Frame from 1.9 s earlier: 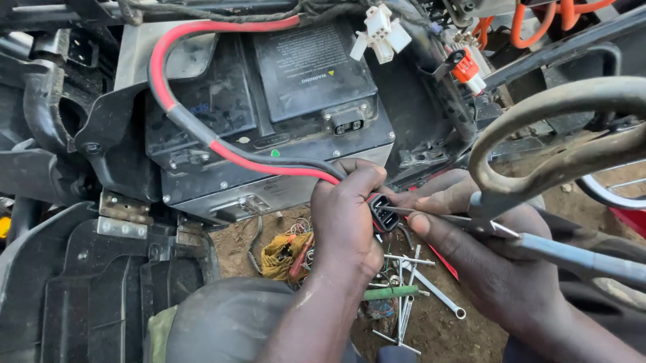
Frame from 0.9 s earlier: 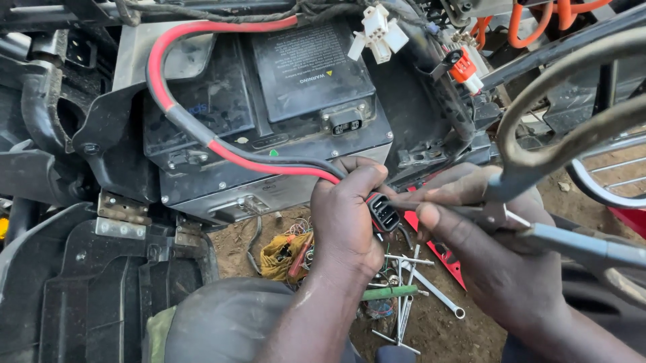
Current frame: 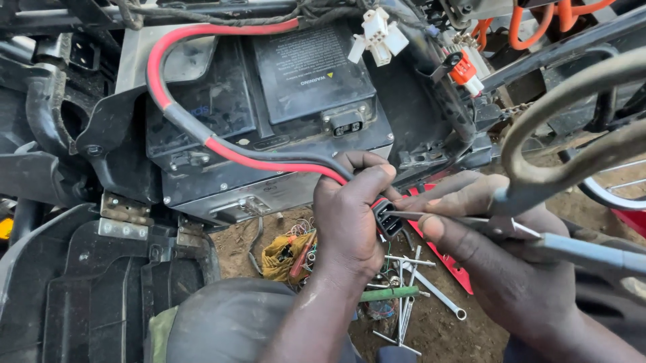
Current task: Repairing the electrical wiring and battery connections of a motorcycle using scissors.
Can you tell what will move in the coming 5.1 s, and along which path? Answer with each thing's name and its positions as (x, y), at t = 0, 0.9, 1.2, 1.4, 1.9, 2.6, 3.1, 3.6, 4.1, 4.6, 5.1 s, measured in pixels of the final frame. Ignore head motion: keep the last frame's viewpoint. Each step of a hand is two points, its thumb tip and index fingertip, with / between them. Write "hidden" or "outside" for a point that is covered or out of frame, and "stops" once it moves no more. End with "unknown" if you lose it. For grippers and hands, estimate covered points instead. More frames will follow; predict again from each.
grey-handled scissors: (505, 225) (491, 221) (488, 219) (495, 207) (542, 157) (532, 163) (499, 229) (464, 194) (463, 202) (467, 210) (465, 208)
red and black battery cable with black plug: (388, 217) (390, 222) (388, 224) (388, 228) (388, 222) (367, 211) (352, 198) (364, 200) stops
left hand: (389, 172)/(385, 172) (394, 180)/(390, 180) (393, 180)/(389, 179) (397, 183)/(392, 180) (401, 173)/(396, 174) (380, 156)/(372, 153) (351, 151)/(344, 151) (362, 158)/(357, 159) (359, 159)/(355, 162) stops
right hand: (425, 231)/(427, 213) (422, 225)/(421, 214) (422, 228)/(424, 214) (432, 223)/(419, 205) (485, 163)/(472, 163) (473, 184)/(469, 178) (416, 227)/(422, 219) (397, 205)/(401, 198) (401, 209)/(403, 201) (403, 212)/(410, 204) (400, 215)/(403, 202)

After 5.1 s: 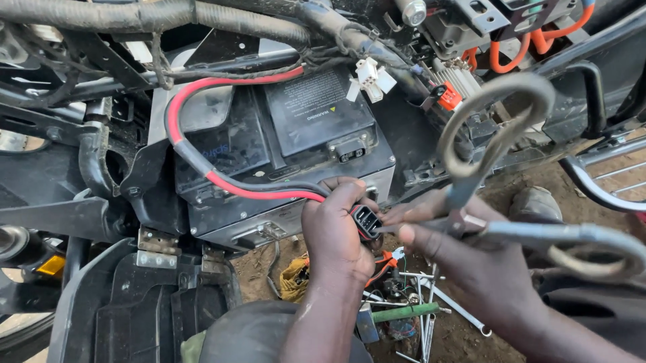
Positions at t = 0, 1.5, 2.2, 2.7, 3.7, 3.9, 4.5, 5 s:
grey-handled scissors: (459, 224) (463, 250) (459, 229) (448, 252) (463, 230) (463, 259) (458, 230) (453, 238)
right hand: (402, 233)/(404, 222) (398, 246)/(392, 235) (408, 240)/(413, 227) (400, 253)/(397, 234) (405, 236)/(410, 228) (398, 253)/(411, 253) (403, 235)/(395, 222) (398, 240)/(391, 234)

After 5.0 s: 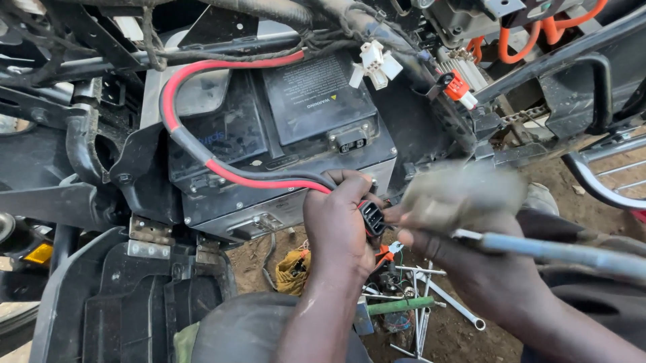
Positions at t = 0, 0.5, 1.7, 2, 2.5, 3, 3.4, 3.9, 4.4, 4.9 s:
grey-handled scissors: (456, 233) (452, 231) (469, 218) (471, 225) (468, 228) (468, 231) (469, 230) (479, 218) (482, 225) (475, 233)
red and black battery cable with black plug: (372, 219) (370, 213) (365, 212) stops
left hand: (365, 181)/(360, 185) (361, 178)/(355, 183) (357, 176)/(353, 179) (357, 175)/(352, 178) (354, 175)/(351, 179) (353, 174)/(347, 179) (351, 173)/(348, 178) (348, 173)/(345, 170) stops
right hand: (400, 234)/(392, 227) (402, 234)/(399, 218) (410, 223)/(421, 215) (409, 229)/(410, 219) (410, 234)/(413, 222) (410, 239)/(410, 221) (410, 234)/(416, 222) (412, 219)/(411, 210) (417, 220)/(411, 211) (412, 231)/(408, 219)

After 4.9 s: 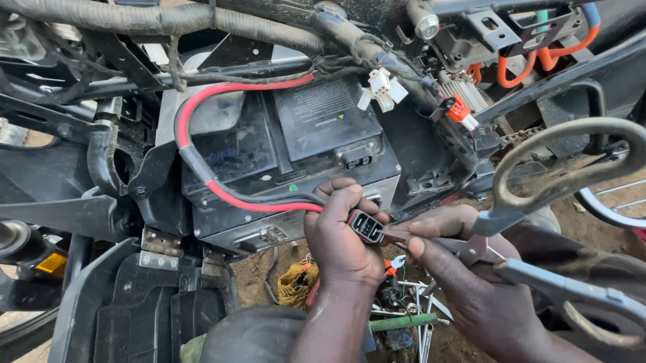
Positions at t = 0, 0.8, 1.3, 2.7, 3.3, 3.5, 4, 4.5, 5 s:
grey-handled scissors: (477, 249) (481, 245) (481, 240) (458, 247) (460, 230) (444, 272) (440, 287) (453, 233) (459, 237)
red and black battery cable with black plug: (367, 227) (369, 226) (370, 227) (378, 230) (380, 231) (375, 231) (379, 245) (381, 231) (378, 233)
left hand: (356, 191)/(352, 187) (357, 191)/(354, 186) (359, 191)/(354, 187) (369, 195)/(363, 192) (373, 198)/(369, 197) (373, 198)/(367, 202) (385, 214)/(377, 213) (373, 198)/(371, 198) (377, 206)/(364, 207)
right hand: (417, 246)/(413, 234) (419, 242)/(416, 233) (420, 239)/(415, 229) (408, 252)/(400, 239) (406, 244)/(401, 236) (413, 264)/(398, 258) (428, 285)/(392, 276) (412, 246)/(407, 225) (399, 249)/(393, 236)

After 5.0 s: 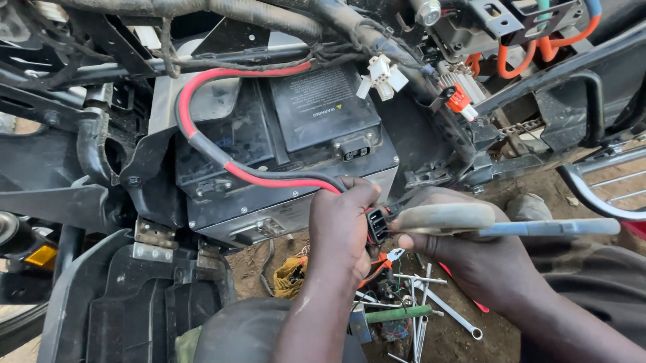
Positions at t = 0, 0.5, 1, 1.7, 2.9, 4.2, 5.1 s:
grey-handled scissors: (459, 228) (469, 232) (474, 233) (470, 229) (477, 237) (458, 272) (503, 205)
red and black battery cable with black plug: (378, 225) (378, 226) (379, 227) (377, 224) (374, 222) (384, 236) (378, 212)
left hand: (376, 198)/(363, 199) (379, 193)/(366, 200) (383, 190)/(374, 193) (379, 190)/(372, 194) (378, 182)/(369, 189) (395, 193)/(382, 202) (368, 182)/(359, 175)
right hand: (399, 241)/(392, 228) (412, 242)/(404, 224) (412, 244)/(405, 231) (412, 238)/(401, 224) (419, 253)/(419, 242) (418, 274)/(401, 268) (442, 204)/(445, 192)

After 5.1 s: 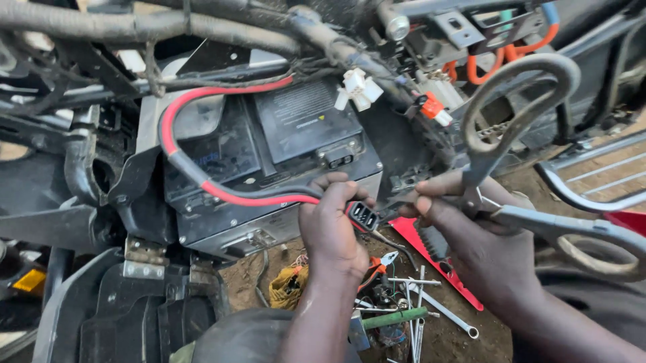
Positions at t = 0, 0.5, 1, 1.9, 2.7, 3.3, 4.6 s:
grey-handled scissors: (474, 202) (462, 235) (450, 226) (445, 194) (474, 229) (452, 224) (461, 232)
red and black battery cable with black plug: (362, 216) (365, 269) (306, 271) (409, 206) (359, 185) (375, 192) (374, 192)
left hand: (351, 187)/(342, 181) (365, 217)/(367, 187) (379, 217)/(371, 204) (393, 212)/(383, 192) (373, 178)/(349, 158) (383, 200)/(358, 187) (389, 201)/(367, 192)
right hand: (419, 204)/(421, 192) (424, 232)/(415, 229) (415, 241)/(408, 232) (407, 218)/(412, 190) (421, 224)/(406, 200) (409, 210)/(399, 200) (412, 217)/(404, 201)

